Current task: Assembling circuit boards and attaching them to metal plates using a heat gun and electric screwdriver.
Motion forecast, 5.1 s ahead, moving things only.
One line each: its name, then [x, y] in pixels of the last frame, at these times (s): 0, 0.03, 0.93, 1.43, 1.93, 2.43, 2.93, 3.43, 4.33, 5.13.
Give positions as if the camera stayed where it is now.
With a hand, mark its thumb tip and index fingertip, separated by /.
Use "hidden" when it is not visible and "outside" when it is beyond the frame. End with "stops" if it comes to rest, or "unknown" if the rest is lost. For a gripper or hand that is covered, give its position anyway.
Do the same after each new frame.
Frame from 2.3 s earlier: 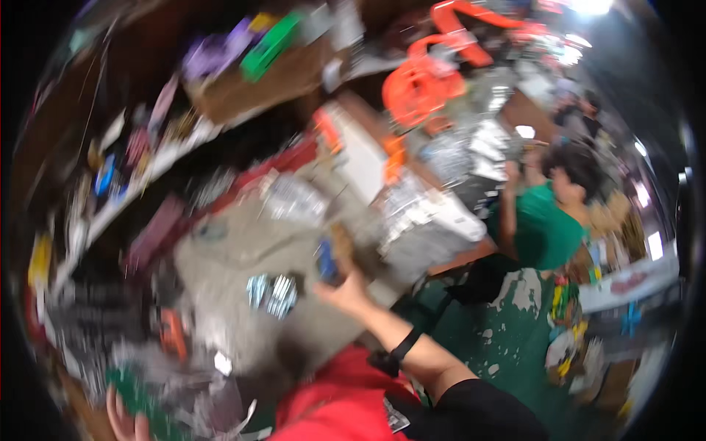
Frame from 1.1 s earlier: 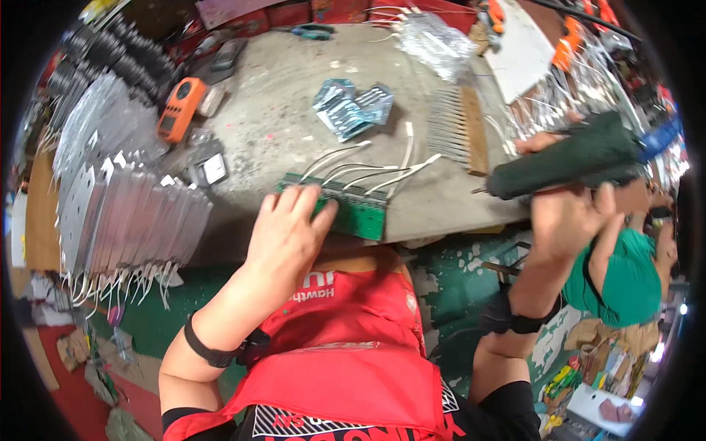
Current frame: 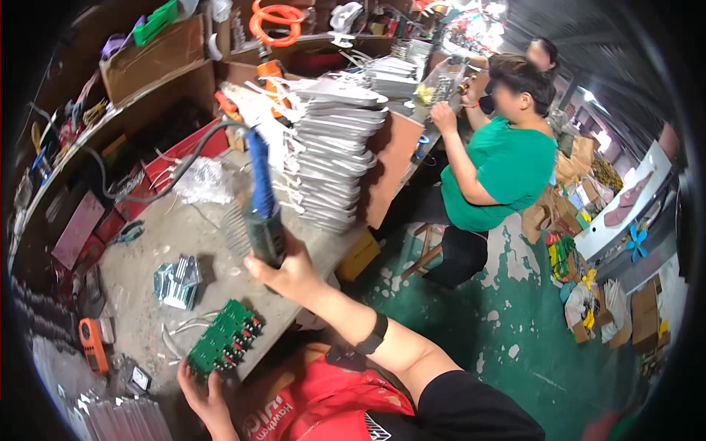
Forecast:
dark green electric screwdriver: [265, 229] [262, 231] [258, 273] [251, 283] [244, 293] [256, 295] [248, 297] [251, 297] [244, 309] [231, 315]
left hand: [212, 376]/[182, 358] [212, 379]/[181, 361] [234, 380]/[189, 349] stops
right hand: [246, 261]/[254, 236] [247, 261]/[254, 239] [231, 290]/[226, 249] [234, 300]/[222, 257] [229, 310]/[220, 268] [245, 305]/[225, 260] [244, 301]/[221, 267] [251, 297]/[219, 262] [251, 309]/[217, 273] [238, 311]/[198, 280]

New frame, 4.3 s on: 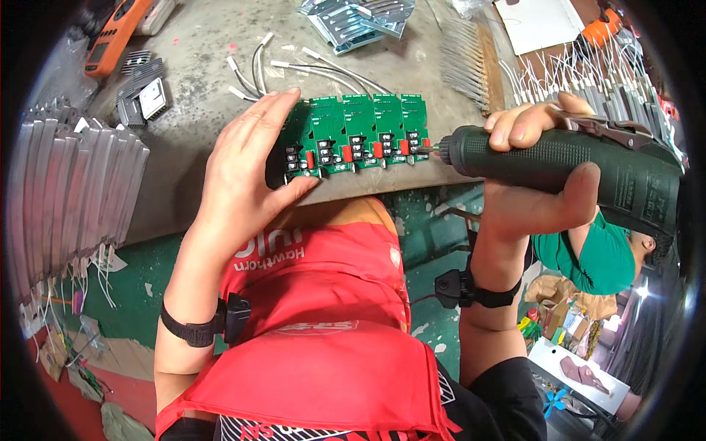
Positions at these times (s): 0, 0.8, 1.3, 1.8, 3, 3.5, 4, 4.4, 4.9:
dark green electric screwdriver: [563, 165] [551, 153] [552, 149] [544, 162] [538, 172] [536, 158] [520, 143] [513, 140] [521, 168]
right hand: [607, 199]/[571, 94] [605, 185]/[548, 64] [604, 184]/[554, 70] [593, 222]/[550, 99] [587, 241]/[548, 115] [602, 241]/[537, 54] [583, 235]/[521, 49] [584, 234]/[523, 54] [580, 275]/[534, 66]

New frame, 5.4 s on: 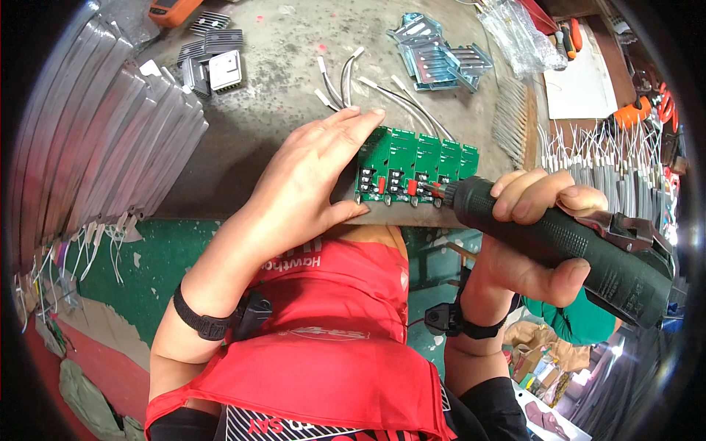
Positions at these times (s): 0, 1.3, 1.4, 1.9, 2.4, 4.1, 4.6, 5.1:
dark green electric screwdriver: [560, 237] [561, 246] [562, 249] [555, 241] [550, 237] [546, 253] [522, 245] [527, 243]
right hand: [582, 322]/[579, 193] [574, 335]/[575, 203] [573, 338]/[577, 204] [581, 313]/[573, 150] [578, 312]/[563, 169] [567, 358]/[571, 182] [555, 348]/[550, 144] [560, 353]/[557, 148]

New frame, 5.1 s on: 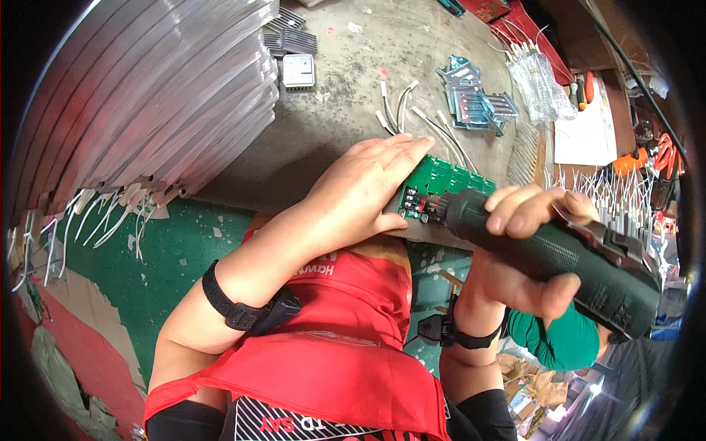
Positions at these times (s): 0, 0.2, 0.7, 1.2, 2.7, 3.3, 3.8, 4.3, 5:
dark green electric screwdriver: [554, 248] [550, 252] [548, 256] [549, 266] [578, 216] [545, 182] [548, 196] stops
left hand: [400, 217]/[433, 138] [401, 217]/[435, 138] [402, 218]/[435, 139] [402, 214]/[433, 139] [371, 164]/[373, 139] [390, 156]/[387, 150] [416, 164]/[422, 155] [413, 165]/[426, 159] [414, 170]/[428, 161]
right hand: [574, 323]/[572, 191] [567, 327]/[568, 193] [562, 333]/[559, 217] [569, 323]/[580, 201] [574, 208]/[576, 198] [537, 200]/[556, 190] [478, 191]/[485, 179] [476, 189]/[483, 177] [483, 192]/[485, 177]

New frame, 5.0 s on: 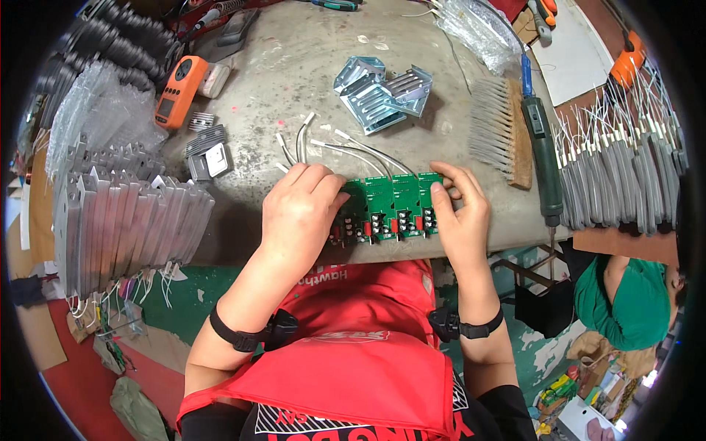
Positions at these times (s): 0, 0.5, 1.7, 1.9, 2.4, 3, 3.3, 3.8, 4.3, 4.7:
green circuit board panel with wires: [383, 207] [384, 208] [380, 208] [379, 207] [372, 210] [374, 210] [372, 207] [369, 207] [371, 202] [351, 210]
left hand: [336, 198]/[339, 186] [335, 197]/[343, 183] [391, 194]/[397, 180] [362, 183]/[372, 168] [325, 230]/[302, 210] [326, 228]/[304, 206] [327, 228]/[305, 208] [309, 221]/[295, 203] [302, 217]/[290, 203] [285, 208]/[288, 175]
right hand: [438, 186]/[437, 168] [430, 191]/[429, 172] [432, 191]/[430, 168] [428, 188]/[428, 167] [425, 188]/[426, 175] [444, 200]/[439, 183] [430, 217]/[425, 196] [408, 217]/[413, 190] [416, 206]/[432, 175] [399, 206]/[399, 171]

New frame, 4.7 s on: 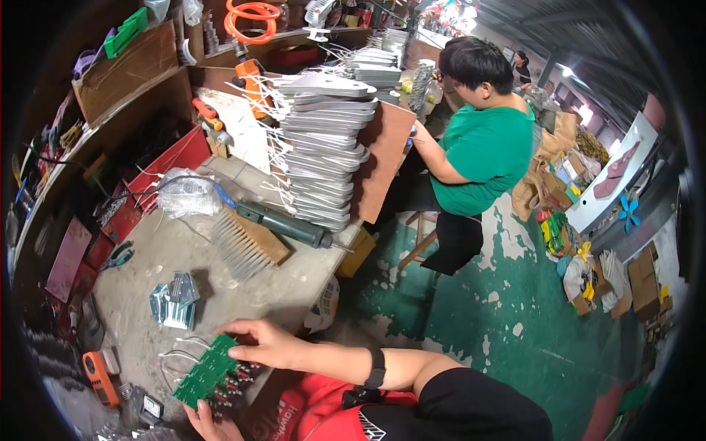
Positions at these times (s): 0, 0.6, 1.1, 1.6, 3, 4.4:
green circuit board panel with wires: [214, 375] [201, 368] [211, 352] [187, 364] [222, 366] [223, 362]
small green circuit board with wire: hidden hidden hidden [241, 288] hidden [253, 278]
small green circuit board with wire: hidden hidden hidden hidden [245, 299] [264, 254]
left hand: [198, 402]/[187, 385] [198, 390]/[165, 381] [207, 376]/[176, 366] [190, 377]/[165, 369] [222, 377]/[194, 359] [203, 365]/[185, 357]
right hand: [231, 351]/[217, 333] [228, 349]/[217, 338] [232, 325]/[232, 320] [234, 294]/[232, 256] [240, 300]/[234, 298] [265, 252]/[263, 232]

